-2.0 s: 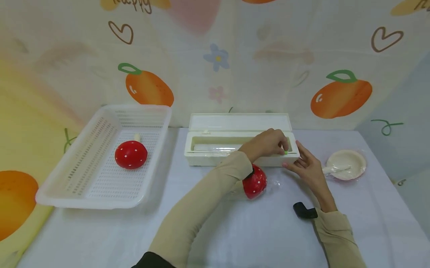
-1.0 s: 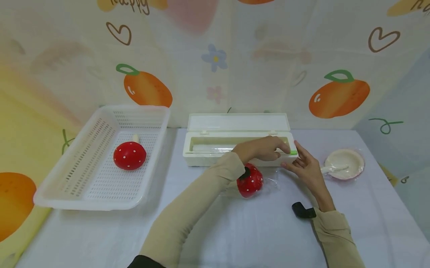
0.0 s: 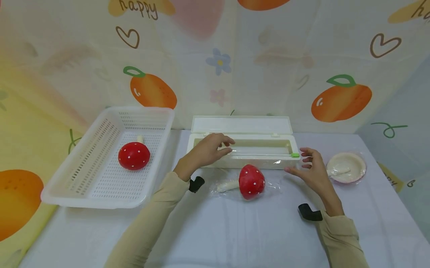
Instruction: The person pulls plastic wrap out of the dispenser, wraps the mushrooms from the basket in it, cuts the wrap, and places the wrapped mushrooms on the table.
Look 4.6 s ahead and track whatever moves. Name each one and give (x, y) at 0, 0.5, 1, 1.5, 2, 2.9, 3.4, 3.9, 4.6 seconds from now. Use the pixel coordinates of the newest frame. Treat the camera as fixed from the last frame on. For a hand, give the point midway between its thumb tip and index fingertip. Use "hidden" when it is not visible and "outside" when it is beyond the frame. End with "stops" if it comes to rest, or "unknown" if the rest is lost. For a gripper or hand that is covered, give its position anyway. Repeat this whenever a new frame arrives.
left hand: (228, 148) (212, 157) (213, 165) (219, 163) (220, 167) (220, 174) (221, 192) (231, 200) (229, 192)
right hand: (288, 158) (282, 167) (281, 166) (284, 162) (282, 165) (264, 177) (262, 185) (261, 187) (259, 190)

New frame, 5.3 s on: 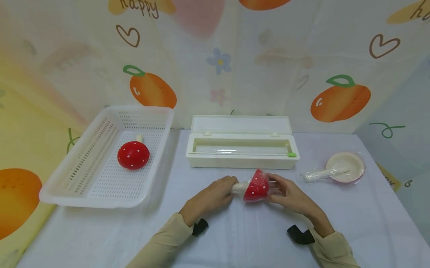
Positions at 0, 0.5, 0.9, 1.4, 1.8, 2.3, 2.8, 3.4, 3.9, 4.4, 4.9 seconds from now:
red spotted toy mushroom: (255, 188) (258, 189) (260, 190) (283, 193) (313, 196) (345, 194) (355, 200) (366, 205) stops
left hand: (231, 191) (233, 192) (232, 193) (229, 189) (219, 171) (207, 155) (203, 151) stops
right hand: (260, 186) (258, 183) (260, 184) (284, 186) (314, 186) (349, 185) (359, 183) (327, 167) (282, 154) (282, 152) (275, 156)

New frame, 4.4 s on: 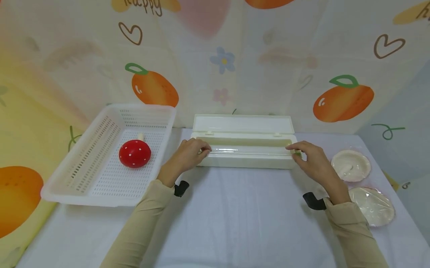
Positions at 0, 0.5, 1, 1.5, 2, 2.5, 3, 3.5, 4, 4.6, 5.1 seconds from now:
sheet of clear plastic wrap: (247, 150) (246, 150) (245, 150) (246, 149) (246, 148) (246, 146) (246, 145) (247, 143) (248, 143) stops
left hand: (207, 153) (207, 151) (206, 148) (206, 148) (205, 145) (204, 143) (203, 140) (201, 137) (200, 133) (198, 129) (196, 129)
right hand: (284, 152) (277, 155) (276, 149) (276, 149) (277, 150) (279, 148) (282, 144) (286, 142) (291, 139) (298, 137) (303, 136)

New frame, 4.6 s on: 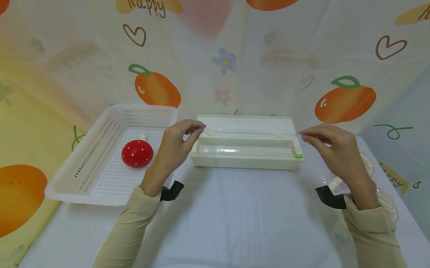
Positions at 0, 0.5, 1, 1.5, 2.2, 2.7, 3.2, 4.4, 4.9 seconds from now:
sheet of clear plastic wrap: (250, 141) (251, 140) (253, 141) (253, 148) (254, 165) (253, 176) (251, 189) (247, 196) (246, 197)
left hand: (200, 130) (198, 129) (194, 129) (190, 141) (190, 172) (186, 190) (193, 218) (199, 232) (197, 235)
right hand: (299, 137) (304, 137) (310, 140) (319, 154) (321, 188) (322, 202) (305, 223) (286, 234) (282, 234)

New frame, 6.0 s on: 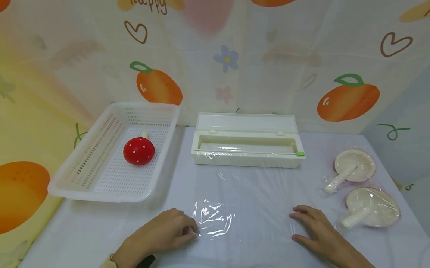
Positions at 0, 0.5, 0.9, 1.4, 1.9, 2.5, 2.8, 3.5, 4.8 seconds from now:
red spotted toy mushroom: (139, 150) (139, 150) (139, 150) (139, 150) (139, 150) (139, 150) (140, 151) (140, 151) (144, 158)
left hand: (193, 235) (174, 196) (164, 180) (153, 166) (142, 163) (138, 148) (138, 147) (138, 153) (142, 156)

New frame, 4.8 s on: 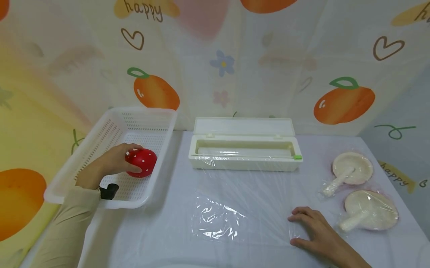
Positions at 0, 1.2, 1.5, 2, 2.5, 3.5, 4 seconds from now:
red spotted toy mushroom: (141, 162) (144, 147) (151, 149) (173, 159) (202, 175) (246, 196) (247, 195)
left hand: (140, 160) (138, 144) (145, 146) (169, 157) (199, 175) (245, 196) (246, 192)

